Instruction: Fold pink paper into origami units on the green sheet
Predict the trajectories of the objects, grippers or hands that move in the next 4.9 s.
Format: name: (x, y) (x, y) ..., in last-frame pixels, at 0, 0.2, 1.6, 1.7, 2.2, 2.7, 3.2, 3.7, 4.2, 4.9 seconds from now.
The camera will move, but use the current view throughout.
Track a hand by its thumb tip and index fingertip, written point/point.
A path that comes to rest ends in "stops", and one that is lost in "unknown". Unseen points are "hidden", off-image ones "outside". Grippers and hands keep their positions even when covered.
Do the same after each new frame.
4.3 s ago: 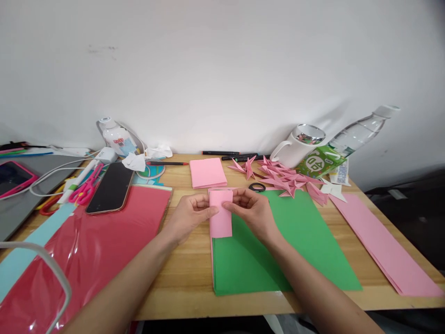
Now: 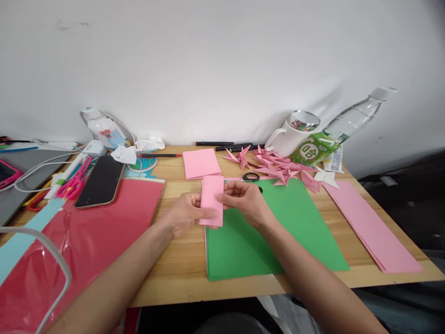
left hand: (223, 214)/(220, 206) (222, 216)/(220, 205) (217, 201)/(218, 195) (216, 201)/(217, 194) (216, 200)/(217, 195) (216, 198)/(216, 195) (215, 198)/(216, 196) (216, 200)/(216, 197) (215, 200)/(215, 197) (223, 220)/(220, 212)

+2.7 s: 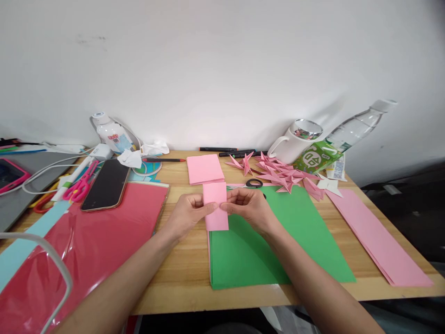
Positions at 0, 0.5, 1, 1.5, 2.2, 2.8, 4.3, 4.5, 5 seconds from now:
small creased pink paper: (216, 206) (216, 206) (216, 206) (214, 207) (216, 205) (216, 208) (215, 214) (220, 210) (237, 231)
left hand: (221, 204)/(221, 201) (220, 203)/(221, 201) (221, 205)/(221, 202) (221, 206)/(219, 202) (228, 226)/(225, 218) (221, 208)/(219, 208) (211, 191)/(211, 193) (221, 203)/(217, 189) (230, 222)/(234, 226)
right hand: (220, 209)/(223, 201) (221, 210)/(223, 201) (220, 211)/(223, 202) (221, 205)/(221, 204) (220, 205)/(224, 202) (219, 212)/(225, 206) (220, 219)/(225, 209) (223, 210)/(229, 203) (239, 236)/(255, 216)

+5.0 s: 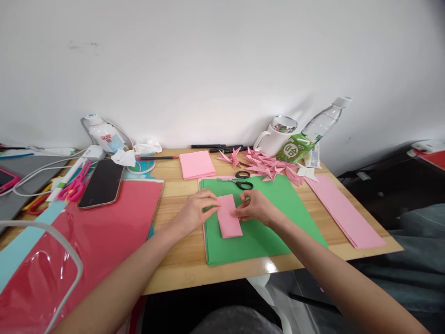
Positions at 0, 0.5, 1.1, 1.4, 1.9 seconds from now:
left hand: (221, 208)/(225, 212) (226, 216)/(223, 224) (221, 208)/(221, 213) (218, 198)/(218, 203) (221, 203)/(221, 208)
right hand: (229, 219)/(243, 202) (229, 218)/(241, 205) (234, 216)/(234, 213) stops

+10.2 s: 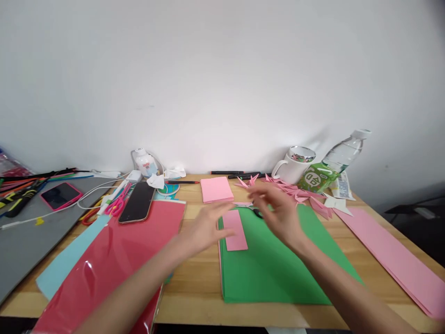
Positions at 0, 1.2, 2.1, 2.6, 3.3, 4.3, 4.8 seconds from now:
small creased pink paper: (234, 230) (230, 211) (224, 216) (228, 221) (237, 217) (233, 224) (233, 226)
left hand: (236, 232)/(237, 205) (218, 209)/(218, 212) (225, 210)/(224, 213) (226, 222)/(221, 197) (231, 231)/(233, 230) (248, 262)/(247, 249) (251, 276)/(250, 254)
right hand: (246, 203)/(241, 197) (244, 205)/(247, 193) (243, 215)/(231, 216) (242, 237)/(237, 241) (245, 238)/(245, 241) (246, 233)/(250, 240) (246, 232)/(250, 239)

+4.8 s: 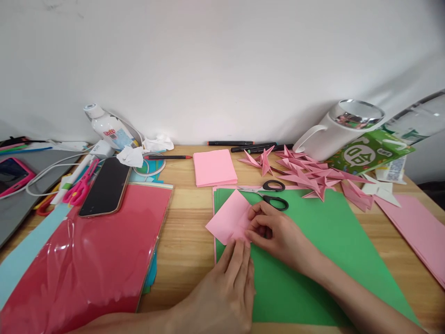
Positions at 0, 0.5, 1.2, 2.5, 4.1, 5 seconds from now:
left hand: (253, 291)/(254, 263) (255, 292)/(253, 260) (251, 288)/(254, 261) (254, 292)/(252, 258) (238, 267)/(229, 269) (240, 263)/(228, 263)
right hand: (250, 231)/(254, 241) (249, 231)/(253, 238) (249, 231)/(244, 231) (252, 233)/(240, 229) (255, 237)/(236, 233) (242, 244)/(241, 247)

